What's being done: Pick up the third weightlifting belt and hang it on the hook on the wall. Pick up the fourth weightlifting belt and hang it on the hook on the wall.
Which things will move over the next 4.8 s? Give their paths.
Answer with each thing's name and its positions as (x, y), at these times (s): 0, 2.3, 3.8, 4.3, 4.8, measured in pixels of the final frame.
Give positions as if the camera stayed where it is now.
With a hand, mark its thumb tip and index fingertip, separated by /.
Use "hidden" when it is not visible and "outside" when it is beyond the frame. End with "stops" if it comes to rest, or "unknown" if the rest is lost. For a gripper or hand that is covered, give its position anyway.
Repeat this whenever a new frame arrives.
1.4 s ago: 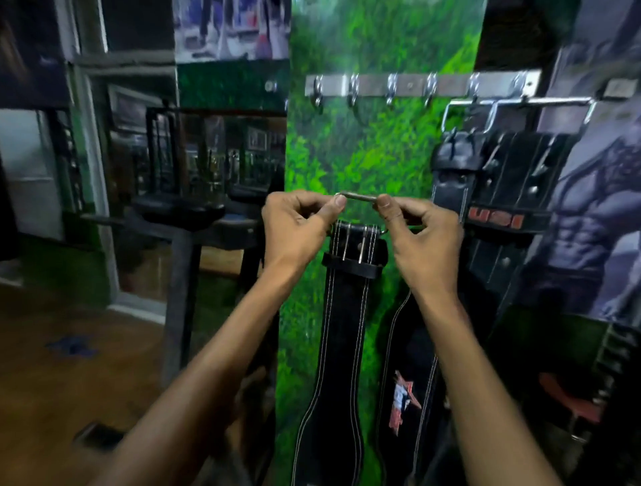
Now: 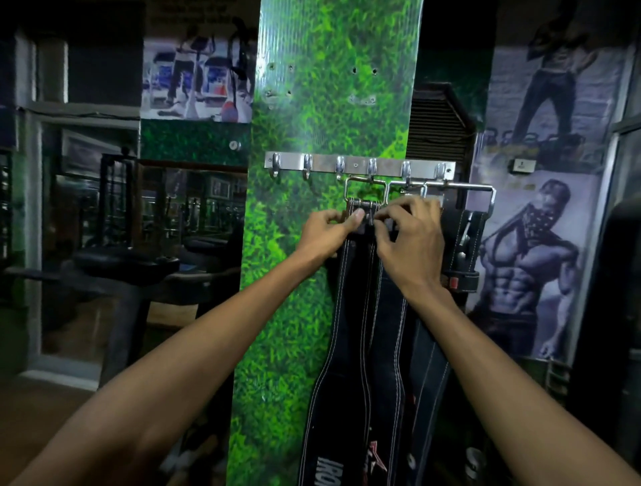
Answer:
left hand: (362, 212)/(353, 233) outside unknown
right hand: (380, 220)/(382, 218) outside unknown

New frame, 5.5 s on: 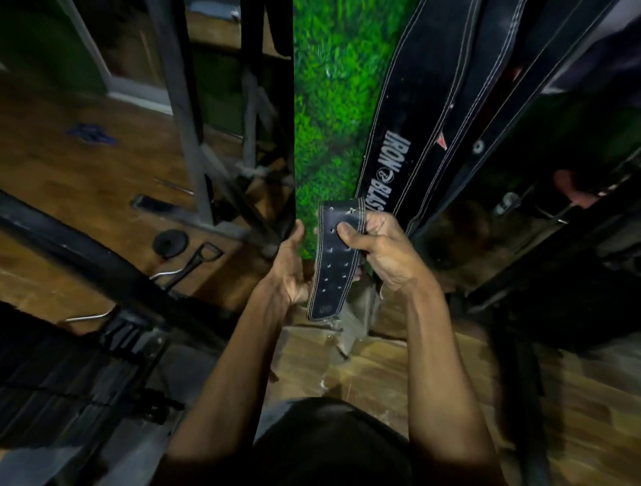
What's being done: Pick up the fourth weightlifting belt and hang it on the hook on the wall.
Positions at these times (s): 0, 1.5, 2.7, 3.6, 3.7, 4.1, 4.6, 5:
plain black weightlifting belt: (339, 251) (285, 195) (284, 175) (276, 254) (271, 260) (254, 262) (264, 258) (261, 272)
left hand: (305, 219)/(346, 253) (250, 173)/(279, 190) (264, 222)/(270, 197) (267, 181)/(268, 164) (269, 185)/(270, 167) (240, 138)/(230, 117) (239, 155)/(233, 142) (248, 153)/(240, 145)
right hand: (336, 227)/(331, 226) (302, 231)/(314, 196) (298, 139)/(296, 119) (272, 115)/(266, 110) (273, 141)/(273, 120) (266, 180)/(260, 149) (252, 116)/(258, 92) (286, 48)/(251, 77)

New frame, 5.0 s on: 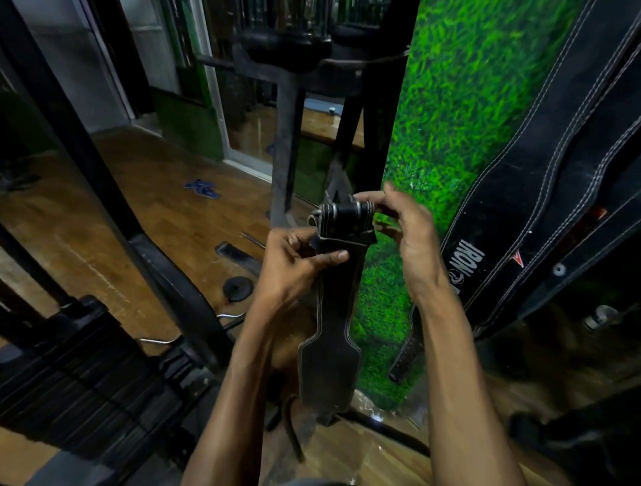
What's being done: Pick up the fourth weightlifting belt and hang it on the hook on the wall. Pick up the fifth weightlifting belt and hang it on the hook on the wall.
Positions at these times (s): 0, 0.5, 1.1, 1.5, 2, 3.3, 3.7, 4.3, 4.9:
plain black weightlifting belt: (330, 356) (316, 364) (325, 359) (354, 336) (433, 202) (422, 199) (424, 227) stops
left hand: (341, 253)/(335, 245) (357, 256)/(320, 265) (364, 246)/(338, 246) (376, 110)/(380, 116) outside outside (429, 152)/(422, 175) (352, 398)/(344, 414) (284, 463)/(286, 449)
right hand: (390, 192)/(357, 202) (407, 158)/(343, 205) (387, 174)/(383, 178) (427, 109)/(424, 106) outside outside (444, 155)/(451, 157) (359, 401)/(361, 404) (308, 471)/(312, 471)

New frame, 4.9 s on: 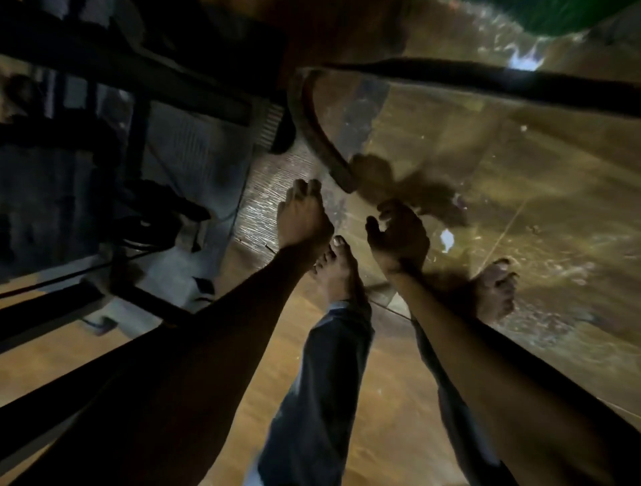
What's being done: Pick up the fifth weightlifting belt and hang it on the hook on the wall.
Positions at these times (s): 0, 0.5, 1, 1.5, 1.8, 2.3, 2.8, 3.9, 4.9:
black USI Universal weightlifting belt: (511, 83) (500, 80) (556, 63) outside hidden hidden hidden hidden hidden
left hand: (317, 215)/(315, 189) (320, 186)/(308, 192) (338, 239)/(323, 247) unknown
right hand: (370, 217)/(377, 212) (339, 193)/(350, 193) (339, 357)/(339, 337) unknown

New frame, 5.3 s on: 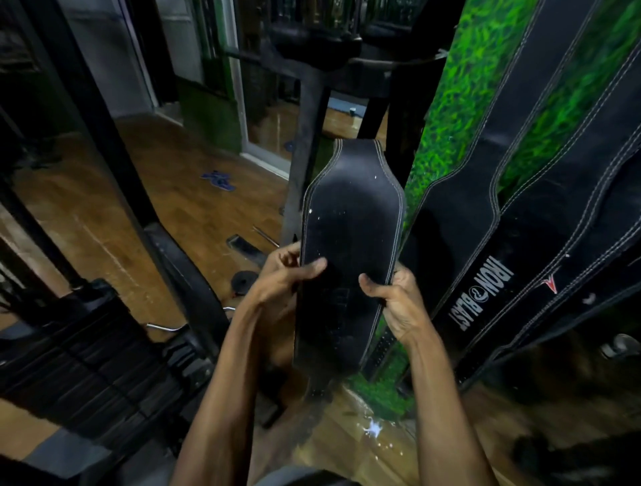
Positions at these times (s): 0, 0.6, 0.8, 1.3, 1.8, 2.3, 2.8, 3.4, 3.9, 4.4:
black USI Universal weightlifting belt: (346, 261) (348, 316) (342, 332) (360, 336) (336, 326) (329, 352) (325, 352) (330, 326) (372, 242) (389, 202)
left hand: (326, 270)/(332, 253) (341, 312)/(339, 303) (346, 270)/(349, 267) (346, 288)/(345, 264) (345, 221)/(340, 212) (343, 233)/(340, 222) (349, 233)/(347, 226) (345, 128)/(343, 113) outside outside
right hand: (355, 287)/(362, 261) (378, 241)/(375, 247) (364, 260)/(362, 251) (367, 230)/(372, 217) (361, 267)/(360, 239) (425, 123)/(362, 159) (446, 114)/(393, 140) (400, 122)/(399, 118) outside outside

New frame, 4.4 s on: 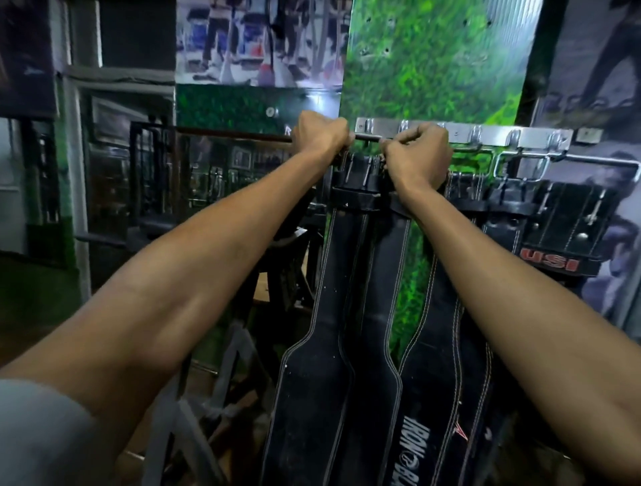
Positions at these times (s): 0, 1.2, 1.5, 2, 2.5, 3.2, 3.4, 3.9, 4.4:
black USI Universal weightlifting belt: (311, 401) (335, 434) (327, 427) (325, 457) outside outside outside outside outside
left hand: (345, 137)/(339, 141) (351, 234)/(340, 222) (352, 293)/(336, 270) (326, 396)/(323, 387) (327, 455)/(329, 461) outside outside unknown
right hand: (384, 140)/(393, 143) (397, 227)/(407, 227) (372, 290)/(380, 276) (340, 402)/(344, 384) (357, 472)/(363, 451) outside outside outside unknown

